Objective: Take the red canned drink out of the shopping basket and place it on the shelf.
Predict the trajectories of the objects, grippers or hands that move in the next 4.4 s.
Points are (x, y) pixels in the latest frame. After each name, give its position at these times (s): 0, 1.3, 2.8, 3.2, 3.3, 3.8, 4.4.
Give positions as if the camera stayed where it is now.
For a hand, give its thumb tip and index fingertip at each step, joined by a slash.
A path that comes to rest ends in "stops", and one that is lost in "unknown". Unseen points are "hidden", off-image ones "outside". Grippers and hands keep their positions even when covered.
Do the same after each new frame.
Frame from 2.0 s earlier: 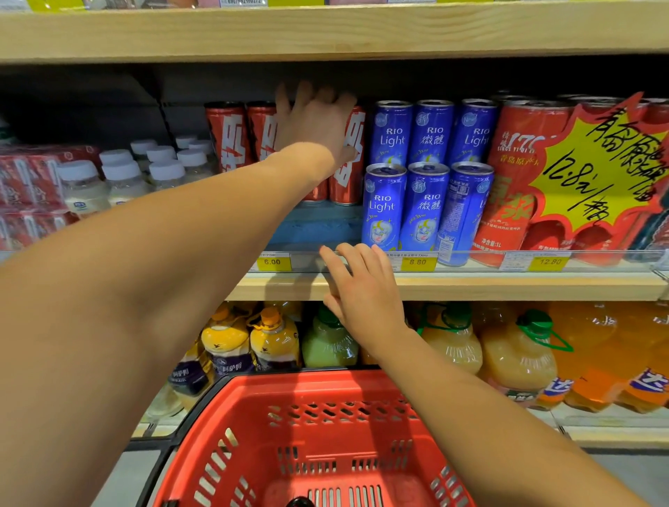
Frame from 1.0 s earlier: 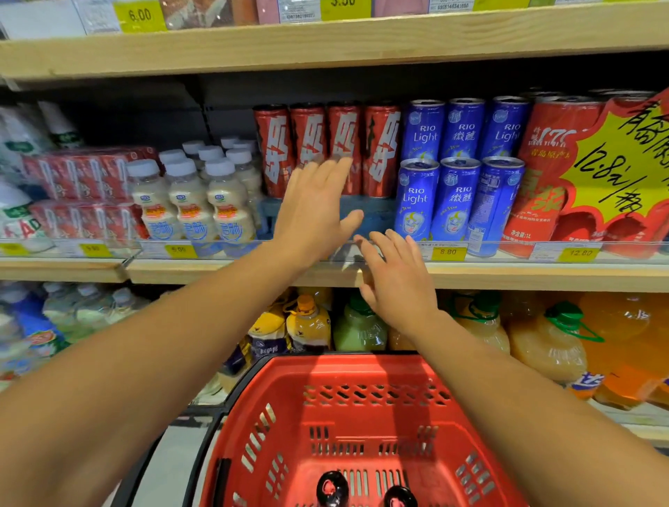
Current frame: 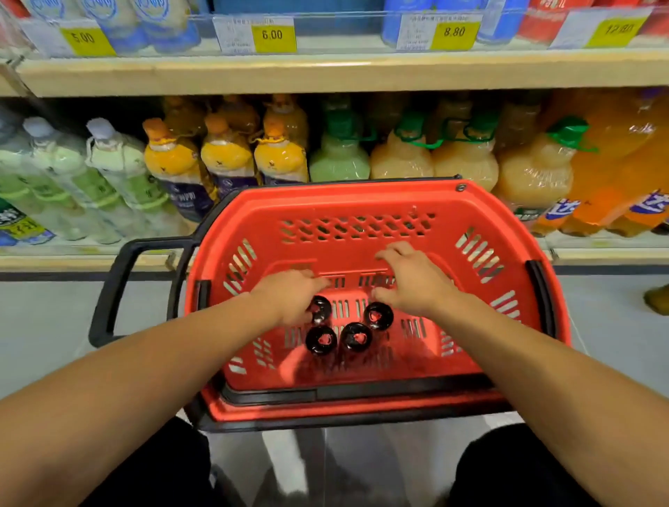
red drink can: (319, 309) (320, 254) (236, 166) (154, 58) (135, 30) (133, 16) (141, 30)
red drink can: (378, 316) (377, 315) (321, 144) outside outside outside outside
left hand: (315, 313)/(324, 280) (318, 238)/(313, 208) (197, 90)/(211, 86) outside outside outside outside
right hand: (372, 292)/(376, 255) (379, 319)/(369, 297) (332, 120)/(342, 76) outside outside outside outside

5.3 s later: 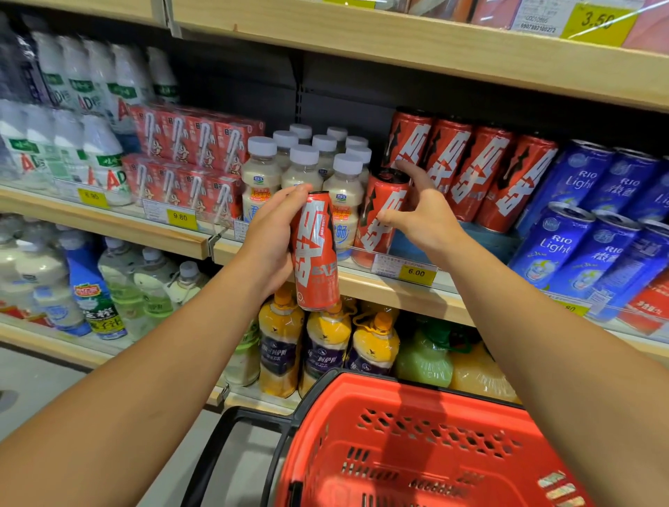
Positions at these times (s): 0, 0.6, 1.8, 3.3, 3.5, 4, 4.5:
red drink can: (316, 252) (334, 246) (414, 219) stops
red drink can: (380, 215) (401, 220) stops
left hand: (306, 190)/(316, 192) (347, 188)/(346, 183) (459, 200)/(452, 168) (463, 263)/(476, 229) (443, 357)/(450, 321) outside outside
right hand: (379, 218)/(395, 163) (405, 246)/(422, 208) (447, 308)/(454, 268) (452, 344)/(460, 298) (446, 414)/(449, 364) outside/(442, 482) outside/(441, 475)

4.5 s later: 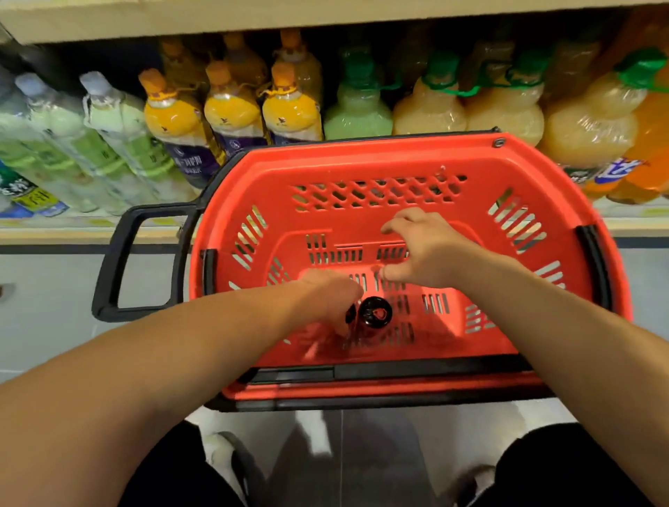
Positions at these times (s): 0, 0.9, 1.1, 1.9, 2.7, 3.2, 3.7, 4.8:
red drink can: (349, 316) (322, 205) (319, 207) (312, 222) (292, 216) (268, 115) outside outside
red drink can: (374, 314) (374, 314) (374, 314) (370, 320) (367, 206) (363, 37) outside outside
left hand: (340, 329)/(345, 301) (295, 142)/(303, 124) (284, 135)/(310, 154) (292, 151)/(313, 168) (310, 171)/(302, 159) (268, 41)/(260, 8) outside outside
right hand: (378, 268)/(380, 224) (387, 270)/(384, 240) (376, 293)/(360, 263) (380, 343)/(359, 320) (371, 185)/(376, 157) outside outside outside

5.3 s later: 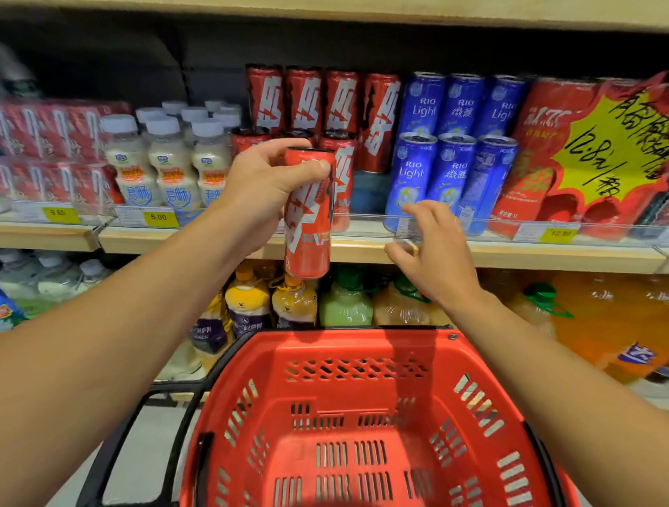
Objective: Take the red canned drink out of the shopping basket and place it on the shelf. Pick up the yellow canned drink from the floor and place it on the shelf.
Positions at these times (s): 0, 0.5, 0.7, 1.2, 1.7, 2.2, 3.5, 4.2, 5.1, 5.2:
red drink can: (308, 213) (374, 190) (382, 165) (384, 168) (377, 185) (376, 186) (374, 183) (371, 183) hidden hidden
left hand: (328, 169)/(312, 147) (400, 166)/(388, 112) (406, 140)/(397, 80) (409, 135)/(395, 95) (405, 151)/(372, 134) (399, 154)/(370, 133) (381, 152)/(375, 115) (349, 164)/(344, 120) outside outside
right hand: (390, 246)/(403, 214) (410, 286)/(423, 241) (409, 286)/(425, 241) (405, 293)/(425, 242) (405, 293)/(425, 241) (408, 283)/(424, 243) (410, 164)/(408, 132) (386, 179)/(386, 134) outside/(7, 343) outside

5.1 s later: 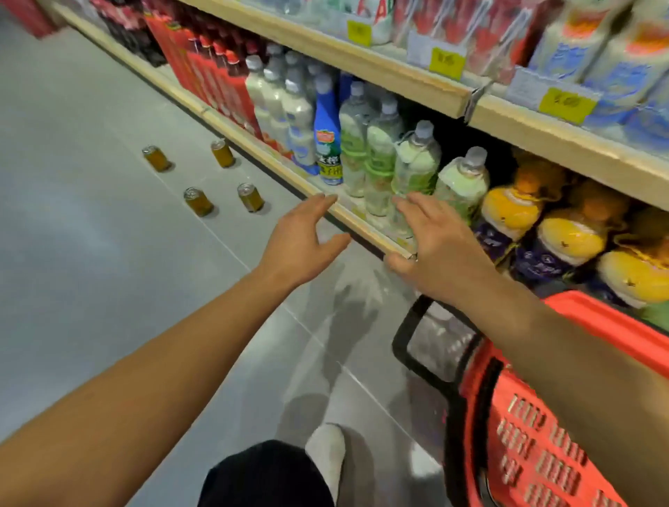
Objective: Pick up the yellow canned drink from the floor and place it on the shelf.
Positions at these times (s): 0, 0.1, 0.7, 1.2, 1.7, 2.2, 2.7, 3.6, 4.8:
yellow drink can: (199, 202) (199, 202) (199, 202) (199, 202) (199, 202) (201, 197) (95, 94) outside hidden
yellow drink can: (250, 197) (250, 197) (250, 197) (250, 197) (248, 194) (257, 204) (179, 124) outside hidden
left hand: (339, 234)/(324, 195) (292, 222)/(272, 185) (73, 119)/(63, 103) (134, 137)/(129, 125) (185, 188)/(181, 174) (201, 202)/(199, 187) (88, 92)/(101, 81) unknown
right hand: (376, 249)/(389, 192) (336, 238)/(346, 177) (133, 132)/(157, 100) (185, 148)/(200, 135) (225, 184)/(238, 170) (239, 198)/(247, 183) (138, 105)/(164, 86) unknown

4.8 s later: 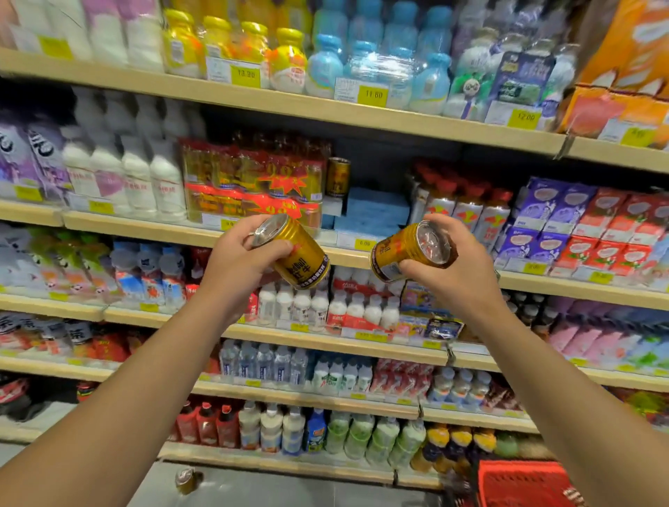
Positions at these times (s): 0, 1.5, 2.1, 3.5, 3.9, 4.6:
yellow drink can: (293, 252) (337, 210) (339, 206) (333, 205) (349, 200) (392, 185)
yellow drink can: (411, 251) (368, 178) (367, 176) (368, 176) (375, 170) (375, 170)
left hand: (289, 239)/(285, 216) (336, 206)/(331, 190) (336, 201)/(333, 187) (331, 199)/(327, 185) (348, 195)/(343, 181) (400, 184)/(388, 165)
right hand: (400, 257)/(423, 213) (358, 180)/(377, 158) (356, 178)/(379, 156) (358, 173)/(378, 160) (375, 207)/(391, 194) (375, 262)/(389, 242)

